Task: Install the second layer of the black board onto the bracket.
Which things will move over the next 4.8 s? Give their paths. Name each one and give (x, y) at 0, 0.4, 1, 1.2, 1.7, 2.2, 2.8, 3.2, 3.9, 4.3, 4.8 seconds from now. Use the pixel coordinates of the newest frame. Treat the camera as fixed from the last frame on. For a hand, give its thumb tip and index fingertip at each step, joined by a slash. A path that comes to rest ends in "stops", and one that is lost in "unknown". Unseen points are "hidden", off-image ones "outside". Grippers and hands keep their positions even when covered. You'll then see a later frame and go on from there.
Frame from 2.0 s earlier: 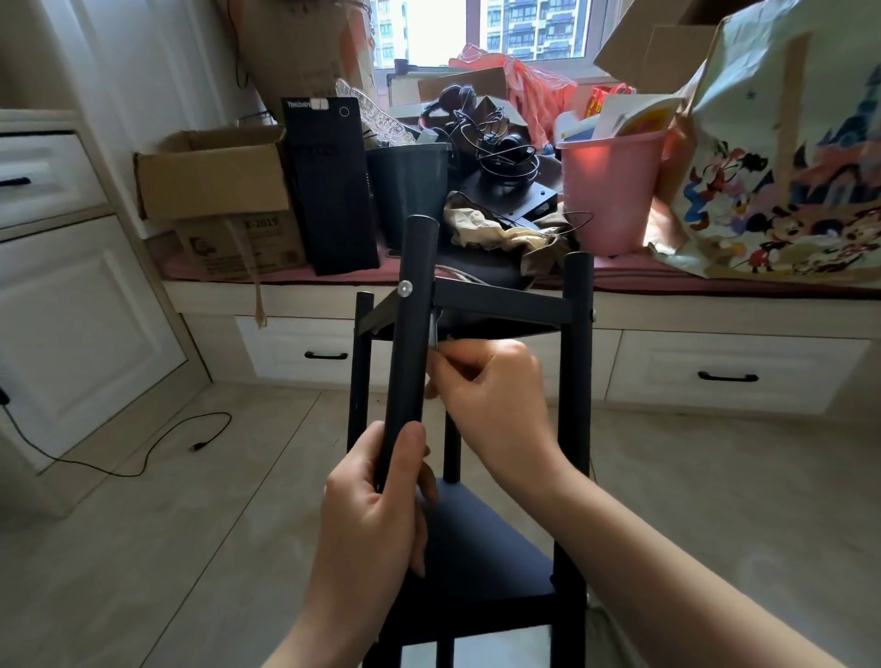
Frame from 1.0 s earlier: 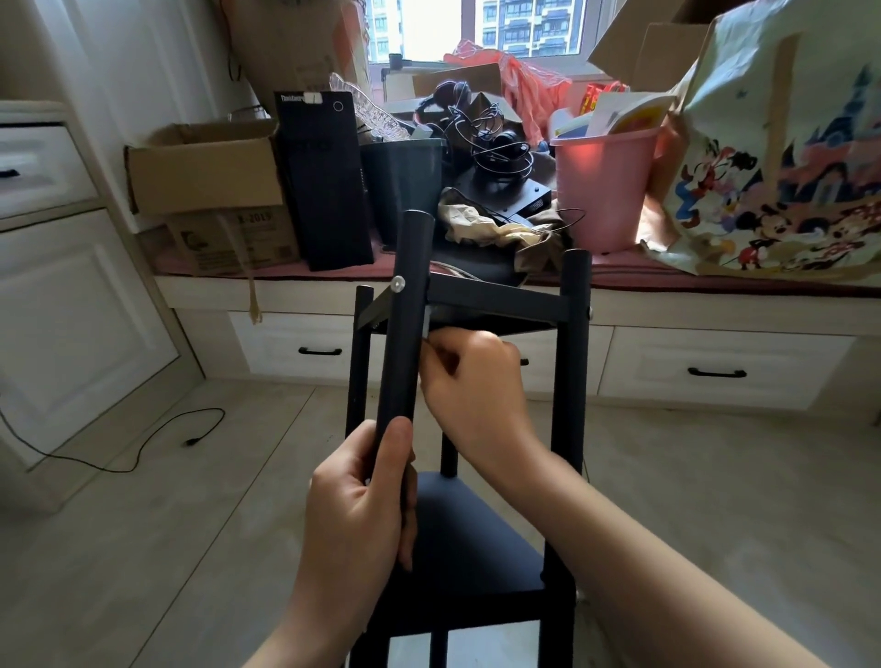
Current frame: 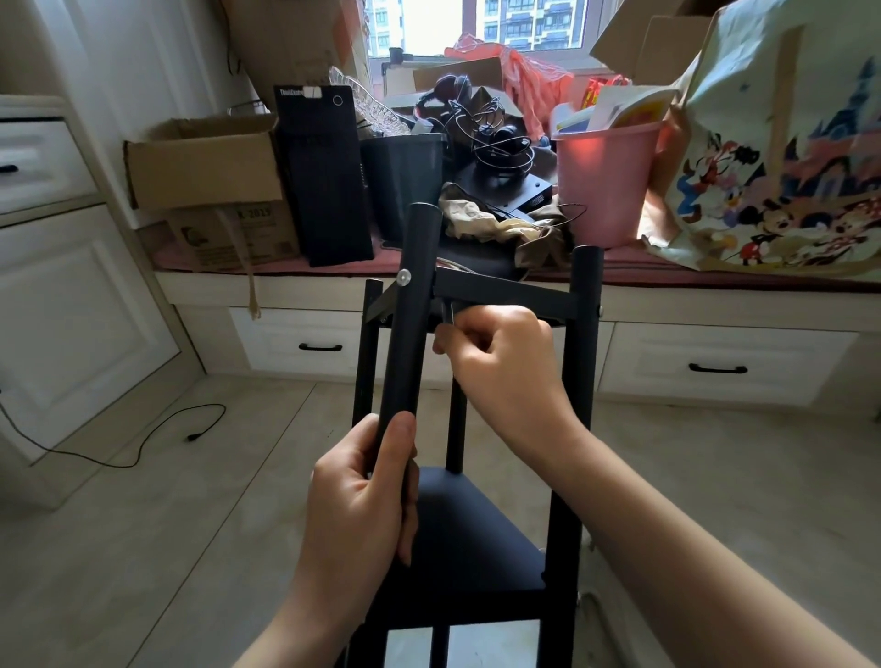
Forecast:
black metal shelf rack: (464, 540) (464, 538) (458, 537) (458, 537) (454, 538) (449, 538) (450, 542) (449, 543) (439, 536) (442, 534) (453, 518)
small silver wrench: (447, 315) (440, 314) (432, 317) (430, 318) (424, 320) (442, 319) (425, 313) (417, 310) (432, 331) (525, 343) (555, 325)
left hand: (406, 421)/(400, 483) (407, 418)/(403, 483) (402, 416)/(398, 481) (399, 415)/(400, 476) (394, 412)/(394, 475) (389, 415)/(387, 476) (392, 417)/(388, 482) (388, 415)/(385, 482) (400, 415)/(384, 464) (410, 419)/(385, 457) (413, 393)/(390, 446)
right hand: (443, 325)/(445, 357) (433, 323)/(425, 354) (415, 309)/(417, 349) (412, 305)/(410, 342) (416, 335)/(416, 366) (444, 337)/(441, 364) (420, 327)/(409, 351) (407, 318)/(411, 359) (424, 355)/(419, 381) (526, 365)/(521, 394) (544, 343)/(526, 355)

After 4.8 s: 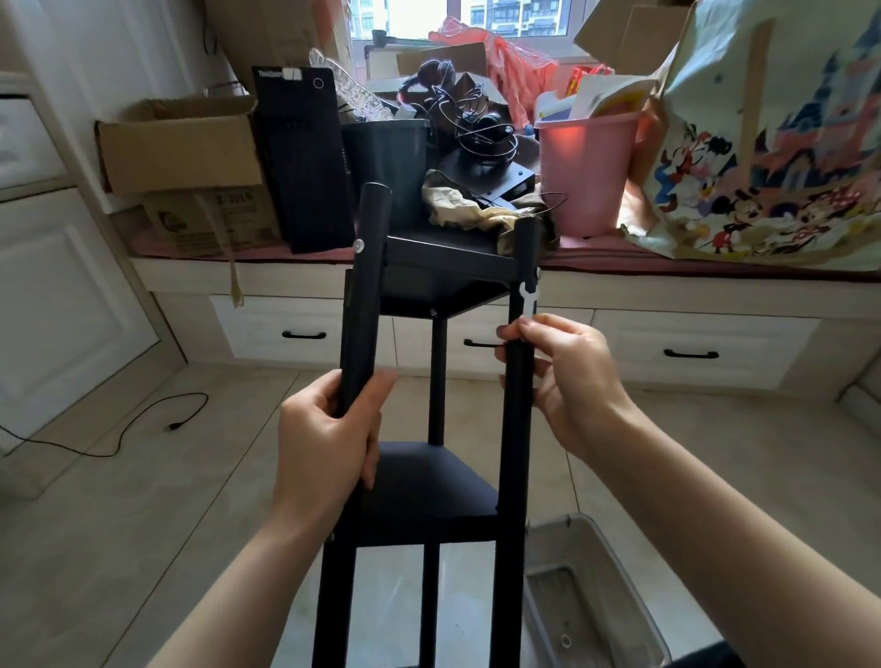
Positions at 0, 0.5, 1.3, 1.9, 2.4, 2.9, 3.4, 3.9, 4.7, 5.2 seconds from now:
black metal shelf rack: (429, 489) (424, 477) (368, 475) (450, 475) (452, 491) (448, 498) (444, 503) stops
small silver wrench: (527, 306) (514, 303) (470, 288) (464, 271) (438, 313) (428, 297) (417, 294) (423, 296) (433, 299) (425, 297)
left hand: (391, 371)/(369, 423) (364, 355)/(357, 359) (479, 411)/(482, 387) (419, 396)/(428, 406) (417, 400)/(414, 410) (412, 397)/(403, 430) (404, 404)/(396, 438) (411, 408)/(403, 444) (406, 406)/(399, 437) (406, 405)/(399, 434)
right hand: (517, 324)/(500, 335) (506, 331)/(492, 351) (466, 315)/(449, 334) (454, 303)/(436, 323) (436, 335)/(420, 353) (425, 307)/(408, 324) (407, 304)/(412, 334) (415, 307)/(420, 338) (427, 315)/(423, 337) (418, 308)/(410, 329)

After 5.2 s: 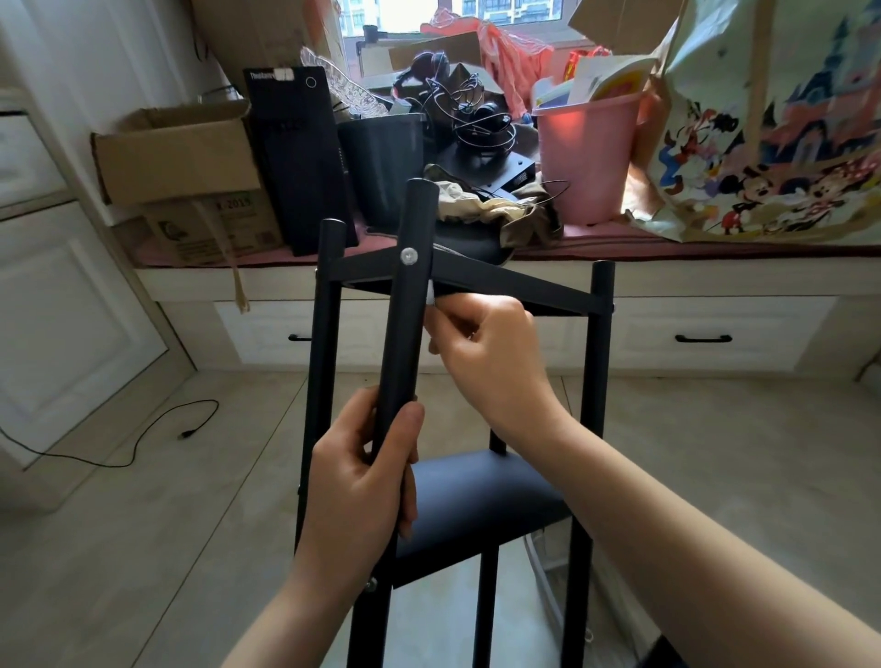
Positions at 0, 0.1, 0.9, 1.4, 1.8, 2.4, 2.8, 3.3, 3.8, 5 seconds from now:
black metal shelf rack: (457, 507) (458, 507) (447, 505) (459, 505) (468, 505) (468, 509) (459, 511) (446, 505) (456, 510) (452, 484)
small silver wrench: (429, 295) (430, 295) (437, 299) (441, 302) (447, 298) (441, 298) (435, 299) (427, 301) (522, 350) (578, 360)
left hand: (414, 407)/(409, 437) (414, 406)/(410, 435) (400, 408)/(401, 427) (407, 409)/(408, 428) (419, 411)/(416, 432) (425, 419)/(423, 433) (428, 410)/(423, 443) (403, 406)/(404, 431) (407, 409)/(404, 432) (371, 370)/(368, 396)
right hand: (423, 306)/(416, 328) (420, 306)/(410, 330) (405, 307)/(394, 326) (442, 322)/(432, 338) (435, 312)/(449, 346) (431, 304)/(421, 317) (421, 308)/(405, 310) (420, 316)/(410, 344) (527, 367)/(511, 381) (565, 382)/(564, 381)

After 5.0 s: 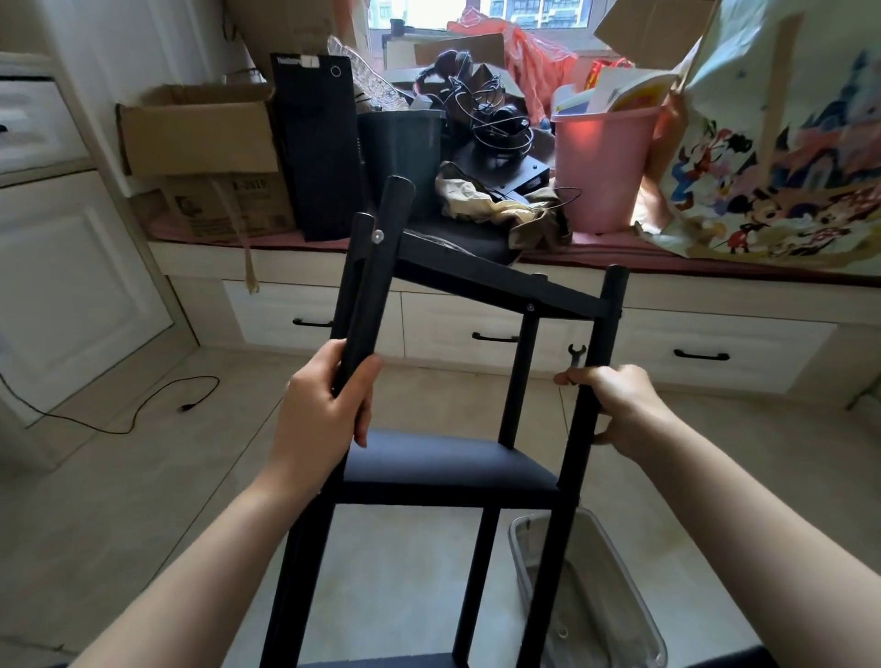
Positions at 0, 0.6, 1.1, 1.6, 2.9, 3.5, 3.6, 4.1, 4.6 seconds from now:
black metal shelf rack: (443, 468) (403, 465) (399, 477) (387, 482) (428, 482) (420, 482) (416, 481) (424, 480) (422, 485)
small silver wrench: (574, 361) (533, 353) (512, 355) (466, 350) (405, 307) (425, 305) (418, 298) (413, 282) (420, 277)
left hand: (375, 352)/(370, 376) (304, 341)/(309, 349) (284, 360)/(290, 374) (351, 397)/(307, 325) (409, 395)/(423, 414) (384, 370)/(400, 392) (382, 373)/(396, 383) (387, 386)/(384, 354) (386, 390)/(383, 364)
right hand: (560, 381)/(559, 380) (527, 372)/(515, 380) (507, 377)/(497, 389) (465, 371)/(452, 379) (409, 335)/(393, 358) (435, 325)/(416, 341) (431, 321)/(406, 335) (414, 293)/(393, 302) (413, 287)/(401, 307)

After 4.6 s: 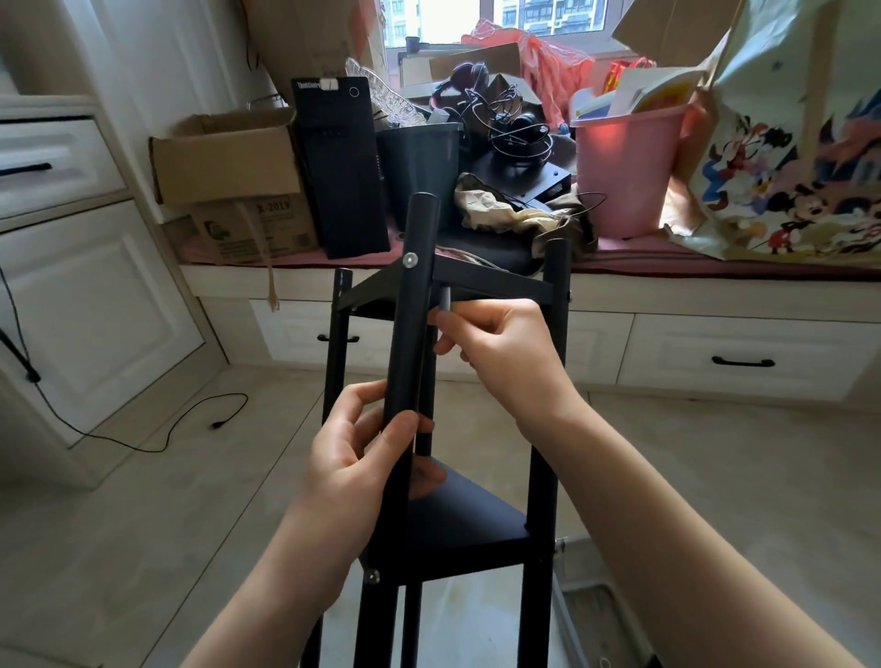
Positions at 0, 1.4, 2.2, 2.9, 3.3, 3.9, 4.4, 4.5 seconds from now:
black metal shelf rack: (454, 521) (456, 543) (460, 554) (455, 547) (460, 550) (457, 546) stops
small silver wrench: (445, 299) hidden (474, 314) (452, 309) (455, 310) (459, 312) (465, 318) (465, 317)
left hand: (413, 420)/(409, 390) (433, 431)/(432, 410) (440, 444)/(440, 417) (425, 440)/(427, 412) (430, 442)/(433, 418) (430, 440)/(431, 414) stops
right hand: (439, 309)/(426, 331) (441, 324)/(431, 350) (465, 329)/(453, 343) (443, 322)/(432, 334) (441, 321)/(427, 335) (457, 328)/(437, 345) (466, 337)/(445, 343) (463, 334)/(443, 335)

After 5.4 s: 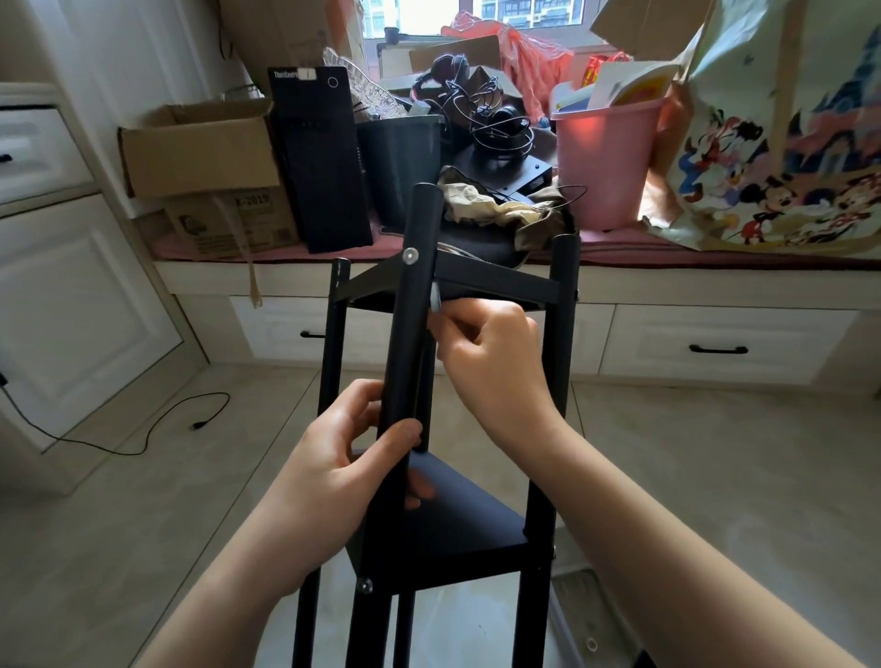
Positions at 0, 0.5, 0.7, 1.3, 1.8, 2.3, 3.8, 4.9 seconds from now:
black metal shelf rack: (449, 526) (451, 527) (444, 525) (438, 516) (438, 505) (408, 498) (437, 480) (445, 491)
small silver wrench: (435, 299) (449, 309) (454, 313) (471, 326) (512, 366) (487, 358) (453, 526) (451, 511)
left hand: (415, 426)/(417, 408) (419, 428)/(418, 407) (408, 427)/(408, 407) (402, 408)/(401, 396) (396, 406)/(389, 376) (370, 506)/(332, 436) (419, 529)/(426, 529) (427, 551)/(434, 552)
right hand: (434, 312)/(422, 335) (422, 310)/(404, 322) (412, 304)/(396, 313) (472, 350)/(456, 369) (508, 384)/(495, 396) (478, 382)/(467, 386) (449, 553)/(447, 572) (454, 517)/(438, 536)

